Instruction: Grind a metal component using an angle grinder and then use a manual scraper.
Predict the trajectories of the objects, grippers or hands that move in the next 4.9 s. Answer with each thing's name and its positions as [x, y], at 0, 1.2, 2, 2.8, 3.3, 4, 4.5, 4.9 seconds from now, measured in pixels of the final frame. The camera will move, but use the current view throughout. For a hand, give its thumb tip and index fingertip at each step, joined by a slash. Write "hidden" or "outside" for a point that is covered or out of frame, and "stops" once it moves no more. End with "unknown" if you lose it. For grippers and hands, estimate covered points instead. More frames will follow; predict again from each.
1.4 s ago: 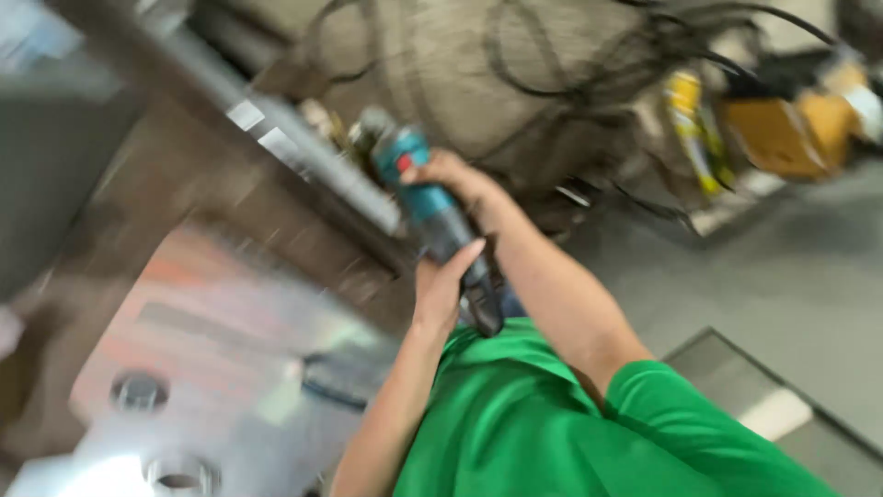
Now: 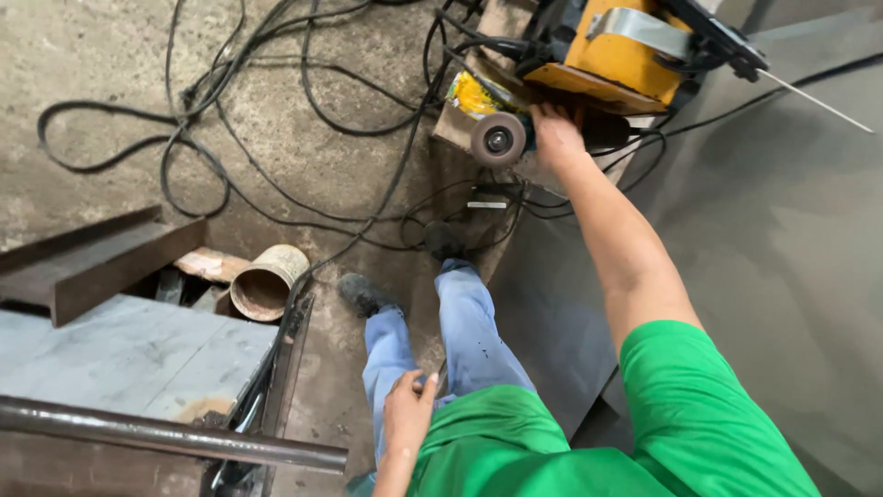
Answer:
teal angle grinder: [535, 134] [553, 124] [548, 127] [558, 109] stops
bent flat metal scraper with blue handle: outside outside outside outside [148, 475] [205, 468] [198, 480] [198, 477]
left hand: [431, 378]/[418, 373] [437, 371]/[426, 372] [427, 363]/[416, 363] outside outside outside outside outside
right hand: [542, 148]/[531, 113] [557, 150]/[555, 100] [553, 157]/[564, 97] [271, 414]/[263, 395] [250, 428]/[244, 403] [291, 455]/[304, 423] [290, 462]/[301, 433] [290, 460]/[300, 429]

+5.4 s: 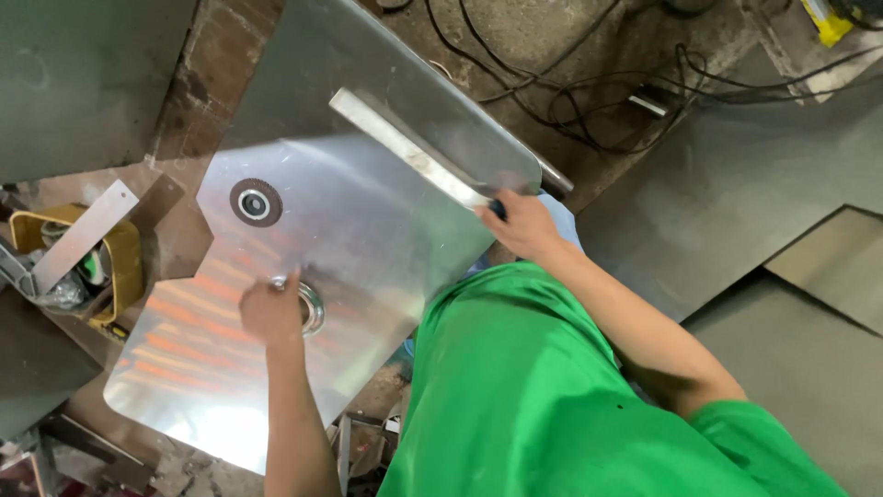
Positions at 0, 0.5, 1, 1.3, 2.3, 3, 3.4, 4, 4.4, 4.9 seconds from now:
shiny metal sheet with round hole: [317, 255] [304, 221] [296, 219] [298, 226] [278, 255] [260, 253] [278, 233] [311, 209] [310, 214] [302, 229]
bent flat metal scraper with blue handle: [428, 166] [529, 126] [546, 151] [556, 62] outside [428, 79] [444, 76] [488, 139] [492, 135] [503, 106]
left hand: [302, 267]/[280, 284] [392, 76]/[362, 51] [385, 78]/[359, 55] [382, 79]/[357, 54] [370, 92]/[338, 73] [372, 91]/[341, 71] [408, 85]/[376, 46] [387, 81]/[363, 55] [383, 80]/[362, 56] [378, 85]/[352, 62]
right hand: [478, 213]/[500, 207] [555, 192]/[568, 205] [549, 174]/[562, 175] [559, 151]/[575, 162] [496, 62]/[503, 82] [468, 136]/[499, 141] [469, 152]/[504, 141] [532, 207]/[553, 206] [541, 205]/[564, 204] [530, 179]/[556, 183]

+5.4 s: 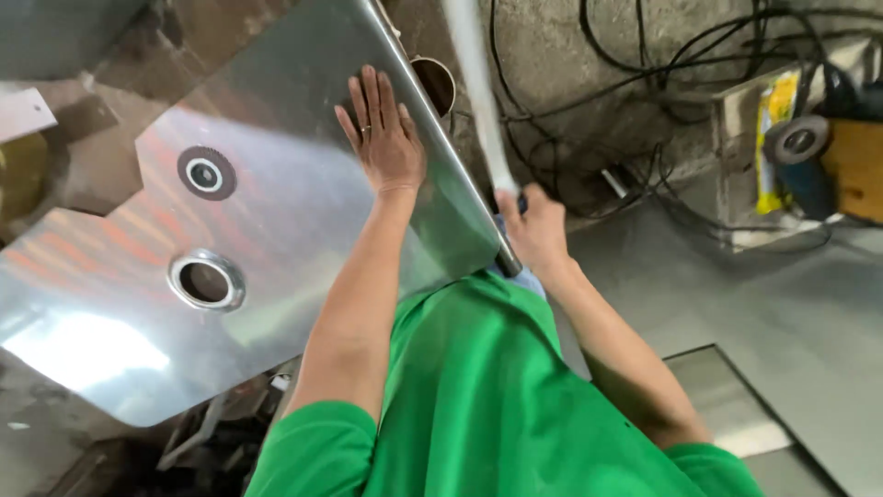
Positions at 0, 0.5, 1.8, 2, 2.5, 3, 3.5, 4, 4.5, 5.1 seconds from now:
shiny metal sheet with round hole: [246, 235] [221, 268] outside outside outside outside outside [3, 377] [151, 280] [174, 262]
bent flat metal scraper with blue handle: [486, 124] [574, 135] [519, 122] [502, 115] [520, 125] [489, 116] [476, 121] [465, 101] [455, 104] [468, 126]
left hand: [401, 119]/[379, 83] [403, 121]/[372, 87] [167, 288]/[164, 268] [64, 299]/[46, 293] [59, 302]/[30, 292] [85, 331]/[55, 315] [111, 370]/[82, 352] [190, 356]/[171, 341] [362, 315]/[361, 297] [229, 257]/[202, 257]
right hand: [498, 204]/[522, 221] [560, 177]/[564, 208] [518, 179]/[536, 198] [506, 182]/[528, 200] [515, 187]/[534, 203] [490, 182]/[509, 197] [481, 198]/[504, 209] [477, 179]/[499, 195] [453, 180]/[470, 184] [459, 199]/[475, 205]

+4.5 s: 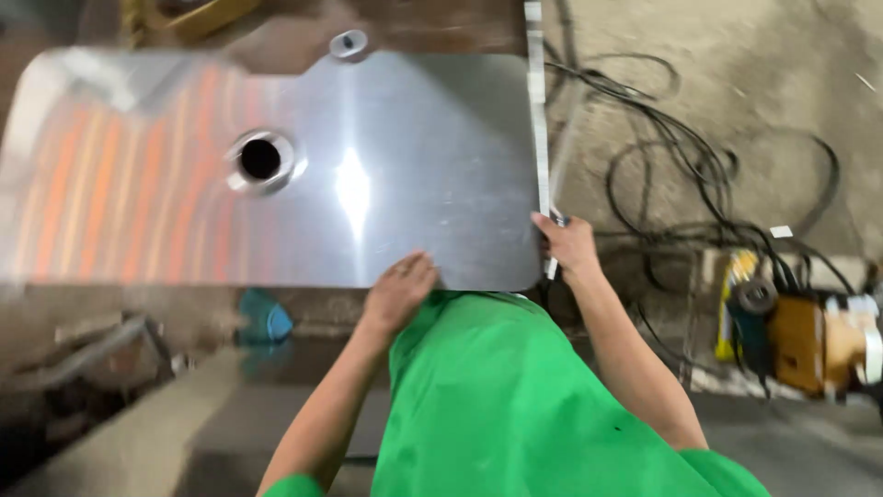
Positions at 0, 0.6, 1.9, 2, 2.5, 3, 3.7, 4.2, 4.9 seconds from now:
shiny metal sheet with round hole: [276, 168] [274, 175] outside [188, 186] [279, 175] [320, 193] [329, 212] [346, 178] [359, 157]
bent flat metal scraper with blue handle: [563, 166] [563, 184] [738, 117] [693, 151] [673, 190] [668, 198] [603, 155] [593, 201] [594, 196]
left hand: [419, 283]/[428, 268] [327, 192]/[297, 184] [151, 104]/[190, 95] [118, 128]/[166, 118] [29, 159]/[94, 143] [251, 184]/[280, 187] [316, 179]/[328, 182] [367, 190]/[340, 196] [352, 181]/[324, 193]
right hand: [535, 216]/[541, 227] [529, 233]/[535, 246] [678, 177]/[679, 189] [653, 211]/[655, 221] [637, 258]/[626, 245] [612, 231]/[612, 237] [578, 194]/[594, 212] [567, 242]/[579, 247] [557, 239]/[578, 255]

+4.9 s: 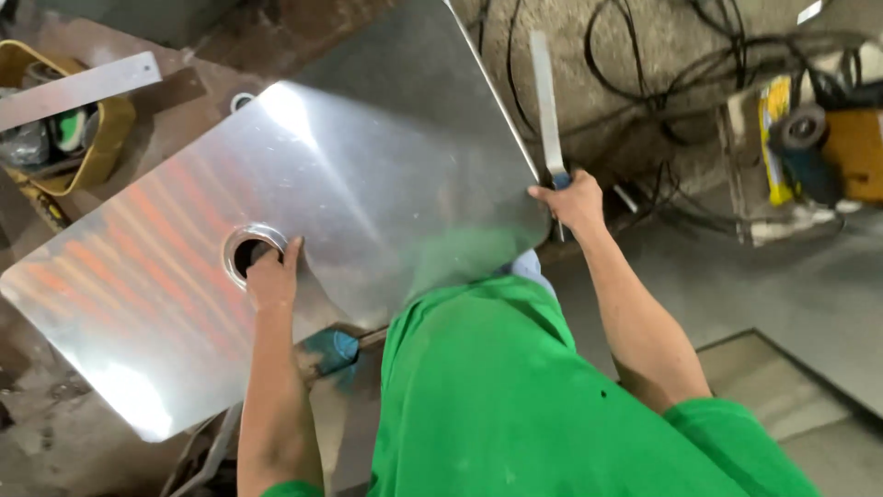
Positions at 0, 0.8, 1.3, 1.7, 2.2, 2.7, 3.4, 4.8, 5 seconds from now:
shiny metal sheet with round hole: [290, 221] [306, 217] [309, 219] [312, 218] [317, 218] [318, 209] [343, 194] [334, 202] [328, 202]
bent flat metal scraper with blue handle: [549, 124] [589, 170] [579, 177] [570, 175] [566, 171] [563, 178] [581, 155] [727, 175] [564, 160]
left hand: [300, 243]/[284, 263] [286, 252]/[272, 273] [283, 254]/[269, 274] [288, 258]/[273, 272] [288, 257]/[274, 277] [283, 252]/[259, 272] [491, 143]/[448, 51] [490, 154]/[446, 59] [491, 155]/[444, 58]
right hand: [530, 191]/[561, 194] [547, 222]/[570, 229] [545, 210]/[568, 234] [545, 214]/[565, 234] [545, 217]/[563, 233] [544, 216]/[563, 233] [573, 222]/[590, 230] [631, 210]/[627, 217] [575, 210]/[581, 219]

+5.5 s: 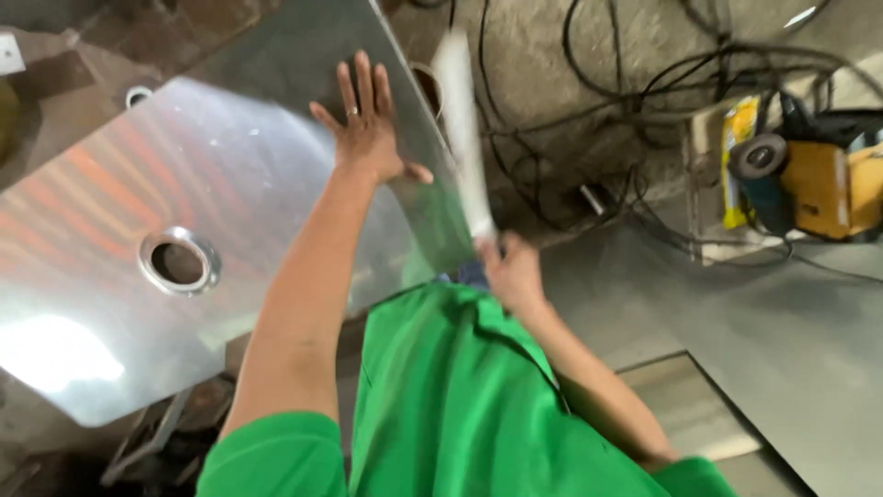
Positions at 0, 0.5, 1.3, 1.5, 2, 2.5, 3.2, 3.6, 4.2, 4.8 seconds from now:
shiny metal sheet with round hole: [221, 228] [196, 232] [210, 231] [204, 238] [199, 250] [201, 257] [200, 240] [197, 246] [205, 220] [213, 213]
bent flat metal scraper with blue handle: [469, 173] [476, 129] [477, 146] [486, 114] [467, 82] [531, 95] [439, 150] [465, 178] [533, 195] [569, 167]
left hand: [423, 183]/[369, 64] [426, 190]/[374, 78] [386, 121]/[317, 7] [387, 128]/[316, 13] [384, 139]/[314, 25] [387, 142]/[316, 28] [389, 137]/[322, 23] [394, 127]/[321, 12] [409, 180]/[350, 66] [409, 181]/[349, 68]
right hand: [480, 241]/[491, 249] [471, 211]/[491, 226] [460, 218]/[484, 230] [476, 183]/[495, 197] [464, 140]/[481, 153] [506, 115]/[503, 129] [433, 216]/[442, 224] [464, 233]/[475, 248] [510, 247]/[514, 257] [483, 230]/[488, 235]

